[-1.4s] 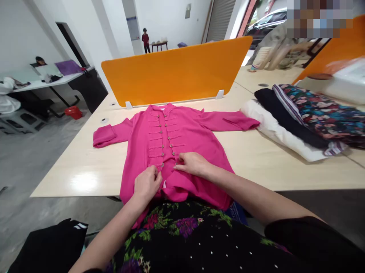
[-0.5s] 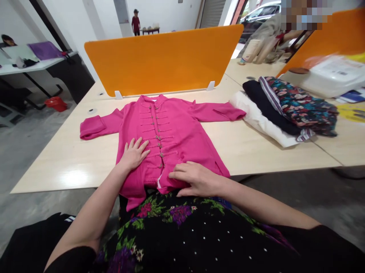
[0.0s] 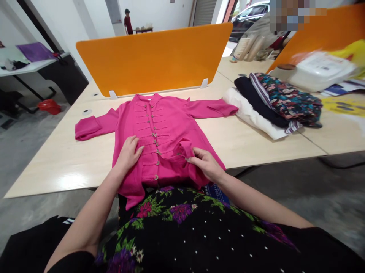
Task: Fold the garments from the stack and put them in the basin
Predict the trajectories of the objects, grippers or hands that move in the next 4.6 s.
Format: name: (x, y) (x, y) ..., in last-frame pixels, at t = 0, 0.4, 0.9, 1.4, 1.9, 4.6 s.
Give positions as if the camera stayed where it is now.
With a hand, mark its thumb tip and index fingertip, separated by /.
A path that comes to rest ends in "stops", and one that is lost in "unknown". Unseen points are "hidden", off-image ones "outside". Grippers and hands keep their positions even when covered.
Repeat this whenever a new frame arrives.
pink buttoned shirt: (160, 140) (160, 139) (160, 140) (159, 140) (159, 141) (156, 149)
left hand: (144, 146)/(142, 140) (170, 166)/(173, 158) (159, 186)/(168, 189) (157, 180)/(151, 181) (146, 176)/(147, 172) (114, 119)/(111, 115)
right hand: (188, 157)/(190, 158) (184, 162)/(191, 164) (190, 190)/(176, 174) (193, 189)/(187, 191) (183, 187)/(171, 183) (140, 109)/(141, 109)

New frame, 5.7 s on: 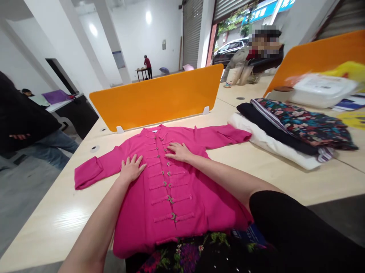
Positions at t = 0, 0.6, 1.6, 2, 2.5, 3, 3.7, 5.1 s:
left hand: (146, 163)/(142, 155) (157, 162)/(154, 153) (155, 159)/(150, 150) (172, 178)/(172, 167) (172, 160)/(169, 150) (174, 161)/(170, 151) (175, 160)/(172, 158) (83, 170)/(84, 172)
right hand: (165, 152)/(167, 147) (162, 137)/(162, 137) (159, 157)/(161, 148) (195, 172)/(194, 159) (228, 136)/(228, 131) (207, 88)/(206, 89) (180, 146)/(180, 141) (180, 145)/(180, 140)

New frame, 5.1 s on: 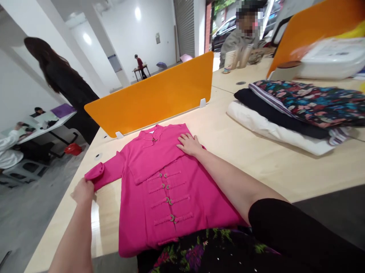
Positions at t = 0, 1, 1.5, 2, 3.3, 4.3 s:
left hand: (88, 179)/(90, 180) (137, 164)/(131, 156) (135, 163)/(132, 160) (142, 166)/(140, 158) (143, 193)/(140, 178) (191, 226)/(186, 202)
right hand: (177, 144)/(178, 138) (179, 144)/(171, 141) (186, 136)/(182, 135) (173, 150)/(173, 141) (182, 164)/(178, 152) (233, 194)/(237, 196)

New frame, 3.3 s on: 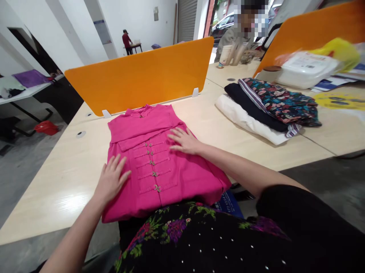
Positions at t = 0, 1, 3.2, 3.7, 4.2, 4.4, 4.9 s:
pink buttoned shirt: (155, 157) (155, 156) (158, 159) (152, 152) (145, 142) (147, 132) (146, 130)
left hand: (130, 170)/(127, 158) (173, 196)/(170, 177) (132, 226)/(129, 216) unknown
right hand: (170, 146)/(167, 135) (210, 170)/(213, 173) (215, 197)/(208, 187) unknown

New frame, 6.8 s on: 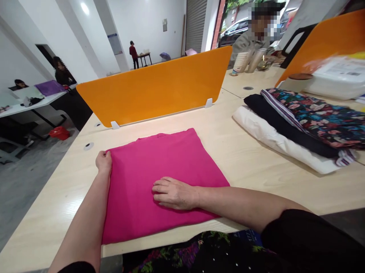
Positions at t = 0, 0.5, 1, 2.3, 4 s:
pink buttoned shirt: (160, 184) (162, 185) (164, 185) (159, 177) (144, 214)
right hand: (159, 204)/(156, 201) (166, 168)/(163, 166) (189, 127)/(189, 131) (189, 174)/(187, 159) (169, 184)/(169, 183)

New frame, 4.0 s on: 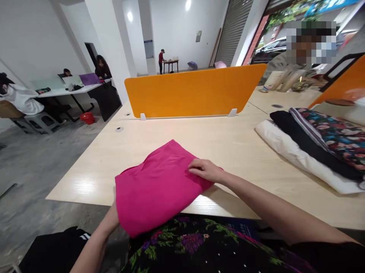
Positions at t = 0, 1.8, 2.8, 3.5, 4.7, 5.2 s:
pink buttoned shirt: (163, 186) (153, 201) outside outside stops
dark floral garment: (339, 136) hidden hidden hidden (362, 117) (189, 187)
right hand: (188, 167)/(186, 168) (178, 183)/(174, 177) (85, 252)/(79, 249) (182, 202)/(176, 195) outside (210, 151)/(205, 149)

